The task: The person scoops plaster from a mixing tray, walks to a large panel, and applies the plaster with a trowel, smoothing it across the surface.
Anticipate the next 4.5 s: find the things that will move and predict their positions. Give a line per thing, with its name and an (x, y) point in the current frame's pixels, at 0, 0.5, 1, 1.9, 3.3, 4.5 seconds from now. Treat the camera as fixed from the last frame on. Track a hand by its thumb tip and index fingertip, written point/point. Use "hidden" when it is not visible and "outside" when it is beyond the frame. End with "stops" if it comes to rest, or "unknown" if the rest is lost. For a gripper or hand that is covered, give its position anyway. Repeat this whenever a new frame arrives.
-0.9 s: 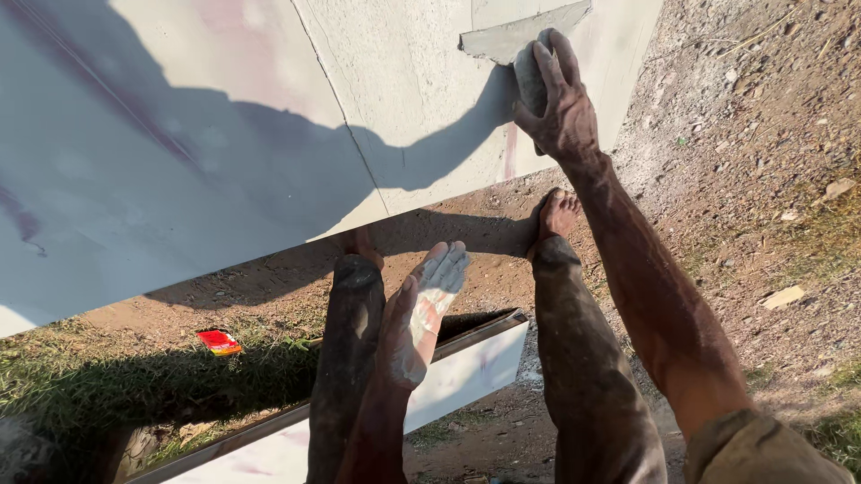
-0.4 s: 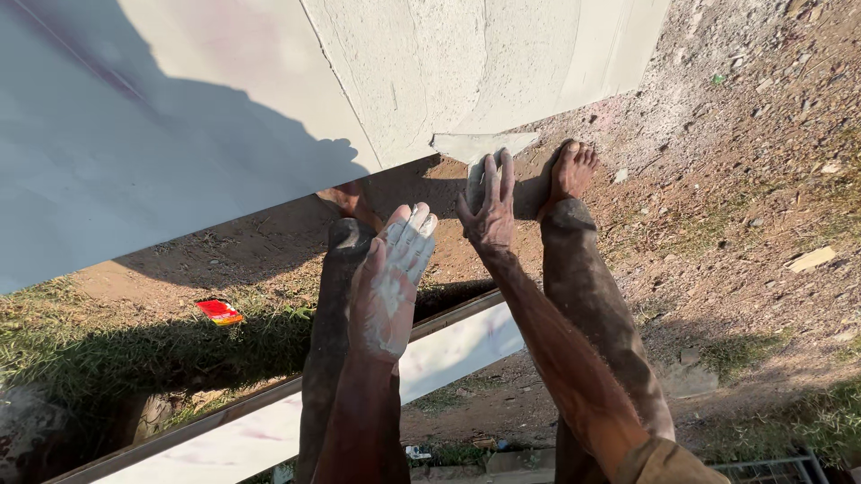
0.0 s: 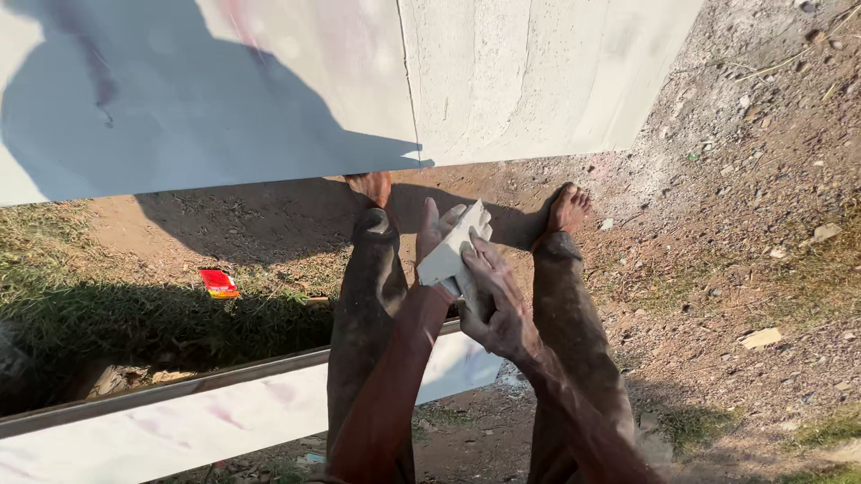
metal plastering trowel: (455, 255) (493, 241) outside hidden (561, 175) hidden
left hand: (419, 207)/(461, 204) (359, 185)/(422, 152) (370, 172)/(419, 157) (345, 179)/(397, 165) (370, 146)/(451, 106) (302, 187)/(337, 143)
right hand: (469, 300)/(474, 248) (500, 277)/(503, 230) outside unknown

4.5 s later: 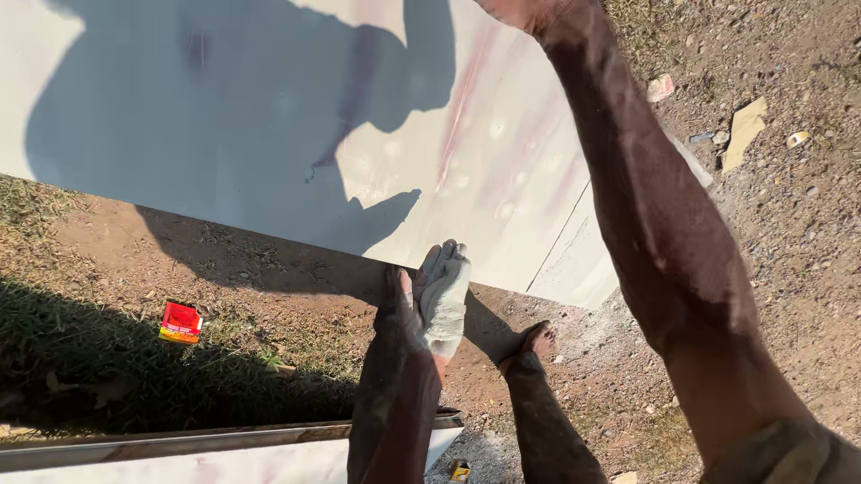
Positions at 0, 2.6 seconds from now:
left hand: (398, 272)/(437, 247) (534, 331)/(524, 318)

